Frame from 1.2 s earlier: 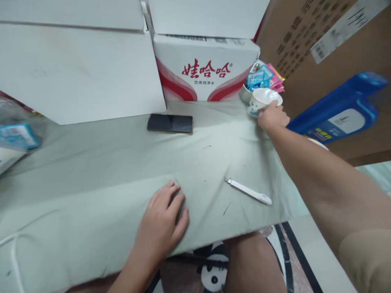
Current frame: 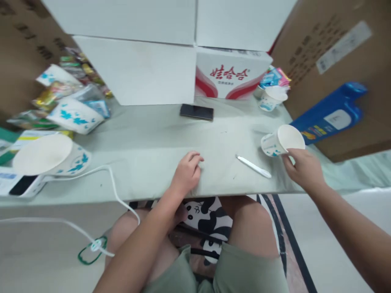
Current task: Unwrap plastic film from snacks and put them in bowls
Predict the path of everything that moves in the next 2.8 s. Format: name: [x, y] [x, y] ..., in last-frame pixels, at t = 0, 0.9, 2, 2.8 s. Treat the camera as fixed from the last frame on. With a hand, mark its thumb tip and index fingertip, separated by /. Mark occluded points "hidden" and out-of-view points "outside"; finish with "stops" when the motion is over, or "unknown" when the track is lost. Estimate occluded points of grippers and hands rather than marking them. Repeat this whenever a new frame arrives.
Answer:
empty white paper cup with blue print: [283, 142] [140, 137] [154, 131] [154, 131]
left hand: [194, 166]/[203, 162] [97, 158]/[105, 157] [102, 165]/[108, 165] [117, 164]/[119, 168]
right hand: [279, 155]/[276, 158] [102, 132]/[95, 134] [81, 81]/[78, 80] [85, 88]/[90, 92]

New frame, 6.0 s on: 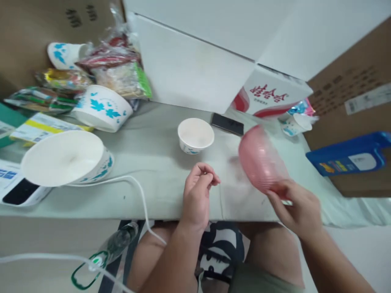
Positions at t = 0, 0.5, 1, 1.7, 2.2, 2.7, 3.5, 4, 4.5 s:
empty white paper cup with blue print: [195, 135] [195, 135] [213, 139] [223, 141] stops
pink scalloped bowl: [263, 160] [260, 151] [264, 151] stops
green-edged cracker packets: [124, 82] [124, 82] [124, 82] [124, 82] [189, 137] [263, 199] [274, 200] [258, 195] [244, 181]
clear plastic film: [124, 82] [124, 82] [124, 82] [124, 82] [189, 136] [263, 196] [271, 196] [255, 191] [242, 180]
left hand: [213, 174]/[212, 175] [242, 172]/[237, 171] [211, 148]/[206, 139] [173, 161]/[164, 144] [175, 171]/[168, 156] unknown
right hand: [269, 191]/[274, 197] [270, 185]/[264, 177] [252, 200]/[252, 190] [166, 122]/[173, 114] unknown

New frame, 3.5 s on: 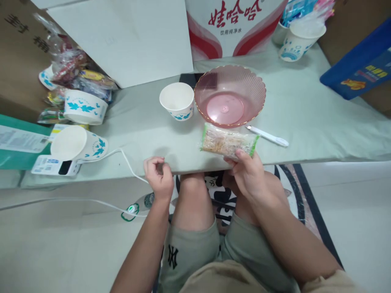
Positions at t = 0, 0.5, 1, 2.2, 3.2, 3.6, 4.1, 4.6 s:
green-edged cracker packets: [229, 142] [207, 141] [201, 133] [208, 147] [204, 138] [202, 143] [195, 148] [193, 148]
clear plastic film: [229, 140] [207, 139] [204, 133] [210, 144] [214, 137] [181, 139] [192, 156] [180, 155]
left hand: [167, 161]/[166, 162] [208, 143]/[197, 127] [198, 138]/[188, 121] [194, 135]/[194, 139] [182, 125]/[178, 125] [164, 119]/[167, 129] [166, 119]/[169, 128] [170, 150]/[167, 154]
right hand: [235, 150]/[236, 142] [226, 155]/[229, 147] [277, 143]/[277, 141] [268, 142]/[269, 133] [223, 153]/[214, 146] [218, 155]/[211, 143] [199, 181]/[195, 184] [194, 161]/[192, 141]

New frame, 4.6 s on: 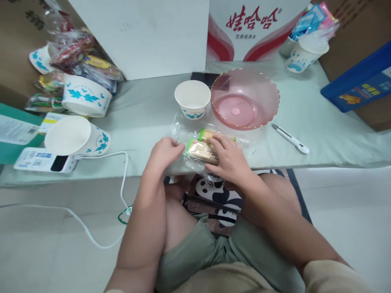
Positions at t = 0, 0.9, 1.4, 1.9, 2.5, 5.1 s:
green-edged cracker packets: [206, 147] [217, 141] [233, 142] [238, 145] [239, 110] [239, 110]
clear plastic film: [191, 155] [191, 151] [193, 154] [191, 147] [199, 152] [249, 167]
left hand: [183, 148]/[180, 153] [186, 140]/[182, 140] [182, 138]/[181, 135] [179, 134]/[176, 133] [171, 132]/[167, 132] [233, 168]/[236, 148]
right hand: [207, 161]/[206, 141] [216, 158]/[217, 131] [224, 151]/[224, 134] [228, 148]/[239, 136] [273, 90]/[291, 69] [238, 155]/[233, 158]

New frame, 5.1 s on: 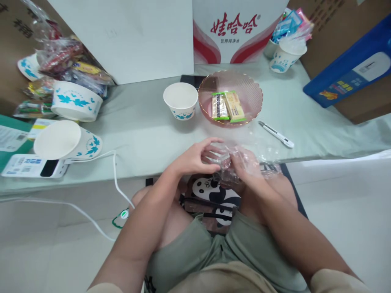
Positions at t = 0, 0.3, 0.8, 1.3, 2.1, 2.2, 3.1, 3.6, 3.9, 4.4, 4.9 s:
white utility knife: [277, 135] [277, 135] [277, 135] [277, 135] [277, 135] [277, 135] hidden hidden hidden [268, 135] [295, 140]
clear plastic film: [235, 163] [217, 161] [217, 166] [216, 156] [213, 149] [209, 143] hidden hidden hidden hidden hidden
film-wrapped pink and yellow snacks: [93, 74] [93, 74] [93, 74] [93, 74] [93, 74] [93, 74] [93, 74] [97, 74] [111, 65] [198, 146] [204, 136]
left hand: [220, 164]/[223, 146] [219, 150]/[218, 149] [212, 147]/[209, 157] [214, 153]/[210, 145] [202, 139]/[202, 132] [208, 149]/[207, 134] [152, 126]/[152, 126] [139, 126]/[137, 129] [131, 121]/[134, 124] [201, 155]/[199, 138] [201, 143]/[196, 122]
right hand: [226, 152]/[221, 156] [229, 154]/[225, 147] [236, 147]/[236, 143] [226, 149]/[229, 146] [219, 150]/[225, 138] [208, 147]/[212, 131] [108, 84]/[112, 87] [104, 90]/[97, 87] [97, 79]/[98, 74] [264, 144]/[265, 137] [284, 148]/[292, 145]

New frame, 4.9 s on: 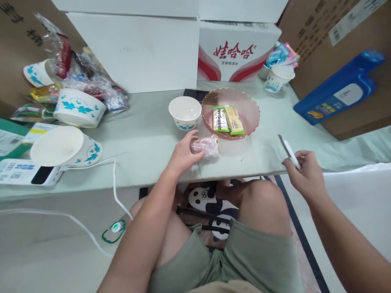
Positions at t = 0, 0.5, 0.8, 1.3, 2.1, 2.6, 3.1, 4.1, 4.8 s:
white utility knife: [290, 153] [222, 152] [262, 155] [268, 160] stops
film-wrapped pink and yellow snacks: [206, 146] [205, 148] [205, 144] [196, 148] [204, 151] [208, 154] [205, 158] [206, 155] [192, 157]
left hand: [204, 153]/[199, 133] [199, 155]/[197, 133] [205, 152]/[201, 139] [184, 144]/[177, 145] [189, 144]/[186, 145] [187, 156]/[186, 158] [195, 166]/[195, 151] [187, 153]/[184, 155] [180, 133]/[176, 141]
right hand: [281, 160]/[288, 157] [226, 155]/[221, 150] [264, 160]/[263, 156] [212, 160]/[206, 151] [221, 152]/[220, 153] [228, 160]/[225, 149] [213, 184]/[213, 184] [203, 167]/[193, 167] [206, 164]/[193, 150]

